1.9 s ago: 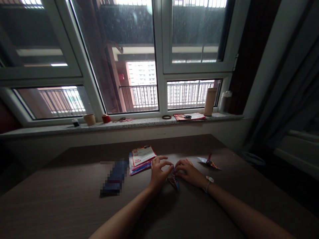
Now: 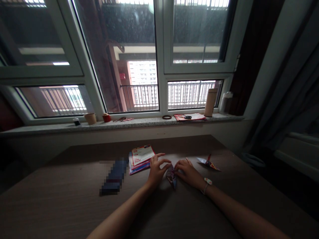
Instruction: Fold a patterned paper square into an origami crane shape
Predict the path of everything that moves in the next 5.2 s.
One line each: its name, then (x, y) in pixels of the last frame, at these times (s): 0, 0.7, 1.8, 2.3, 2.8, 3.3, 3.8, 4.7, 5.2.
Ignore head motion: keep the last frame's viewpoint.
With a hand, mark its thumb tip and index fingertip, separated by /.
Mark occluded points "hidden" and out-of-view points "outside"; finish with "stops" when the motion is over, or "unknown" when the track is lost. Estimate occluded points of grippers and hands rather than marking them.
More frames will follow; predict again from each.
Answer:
left hand: (169, 164)/(171, 162) (168, 172)/(168, 172) (171, 173)/(171, 171) (172, 171)/(171, 170) (170, 171)/(171, 170) (170, 171)/(171, 169) (169, 171)/(170, 169) (170, 172)/(170, 170) (172, 177)/(170, 170)

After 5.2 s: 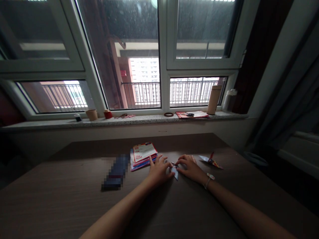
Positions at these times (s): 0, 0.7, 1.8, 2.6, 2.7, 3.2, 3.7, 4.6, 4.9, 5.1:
left hand: (173, 174)/(171, 168) (177, 178)/(172, 168) (173, 175)/(171, 167) (172, 172)/(172, 168) (172, 172)/(172, 167) (172, 173)/(172, 167) (172, 170)/(173, 169) (174, 168)/(172, 169) (177, 176)/(173, 169) (179, 181)/(174, 168)
right hand: (177, 169)/(175, 166) (177, 169)/(175, 166) (178, 178)/(175, 165) (177, 177)/(175, 165) (176, 174)/(175, 164) (177, 168)/(175, 164) stops

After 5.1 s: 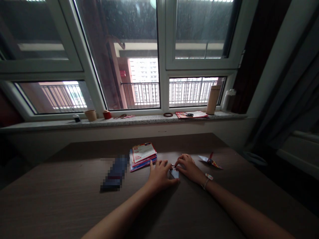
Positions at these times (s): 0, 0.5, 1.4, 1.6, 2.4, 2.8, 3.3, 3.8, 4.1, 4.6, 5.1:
partly folded patterned origami paper: (175, 173) (175, 173) (174, 173) (174, 173) (173, 172) (174, 172) (174, 172) (173, 172) (173, 171) (174, 164) (173, 170)
left hand: (179, 181)/(173, 168) (171, 172)/(171, 170) (169, 169)/(171, 167) (170, 171)/(171, 168) (175, 181)/(172, 167) (173, 177)/(171, 168) (171, 173)/(170, 169) (168, 170)/(168, 167) (168, 167)/(167, 166) (166, 164)/(166, 160) (169, 170)/(170, 166)
right hand: (176, 167)/(175, 166) (178, 167)/(175, 166) (177, 168)/(174, 168) (176, 170)/(174, 168) (176, 180)/(173, 167) (177, 184)/(173, 166) (176, 176)/(174, 166) (176, 175)/(173, 166) (177, 172)/(176, 170) (179, 164)/(180, 165) (177, 169)/(174, 167)

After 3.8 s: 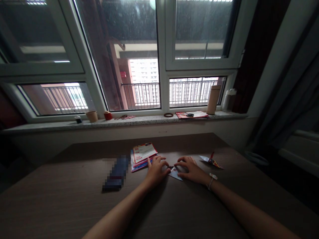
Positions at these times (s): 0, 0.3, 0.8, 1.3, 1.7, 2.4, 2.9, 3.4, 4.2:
partly folded patterned origami paper: (174, 173) (174, 171) (175, 164) (174, 170) stops
left hand: (169, 170)/(169, 167) (169, 167)/(168, 167) (167, 164)/(168, 160) (171, 170)/(171, 166) stops
right hand: (177, 175)/(174, 166) (178, 172)/(178, 170) (181, 165)/(181, 166) (178, 169)/(175, 167) (176, 172)/(173, 168) (176, 172)/(175, 167) (177, 170)/(177, 171) (178, 177)/(176, 172) (177, 172)/(178, 173)

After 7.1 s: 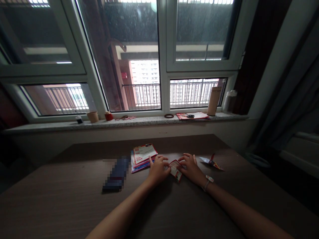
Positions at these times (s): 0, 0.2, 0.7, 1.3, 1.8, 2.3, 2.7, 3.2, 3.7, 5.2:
right hand: (177, 167)/(177, 168) (177, 167)/(177, 168) (176, 168)/(177, 167) (177, 168)/(175, 164) (179, 168)/(175, 163) (175, 168)/(175, 165) (179, 169)/(175, 164) (178, 169)/(175, 165) (178, 175)/(175, 167) (174, 177)/(174, 162)

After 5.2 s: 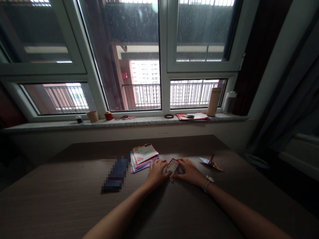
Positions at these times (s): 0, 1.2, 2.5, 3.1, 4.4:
left hand: (170, 172)/(170, 165) (174, 179)/(170, 163) (173, 179)/(171, 164) (174, 179)/(171, 164) (169, 170)/(168, 171)
right hand: (173, 177)/(174, 162) (177, 167)/(177, 167) (179, 166)/(179, 168) (179, 166)/(179, 166) (177, 167)/(177, 167)

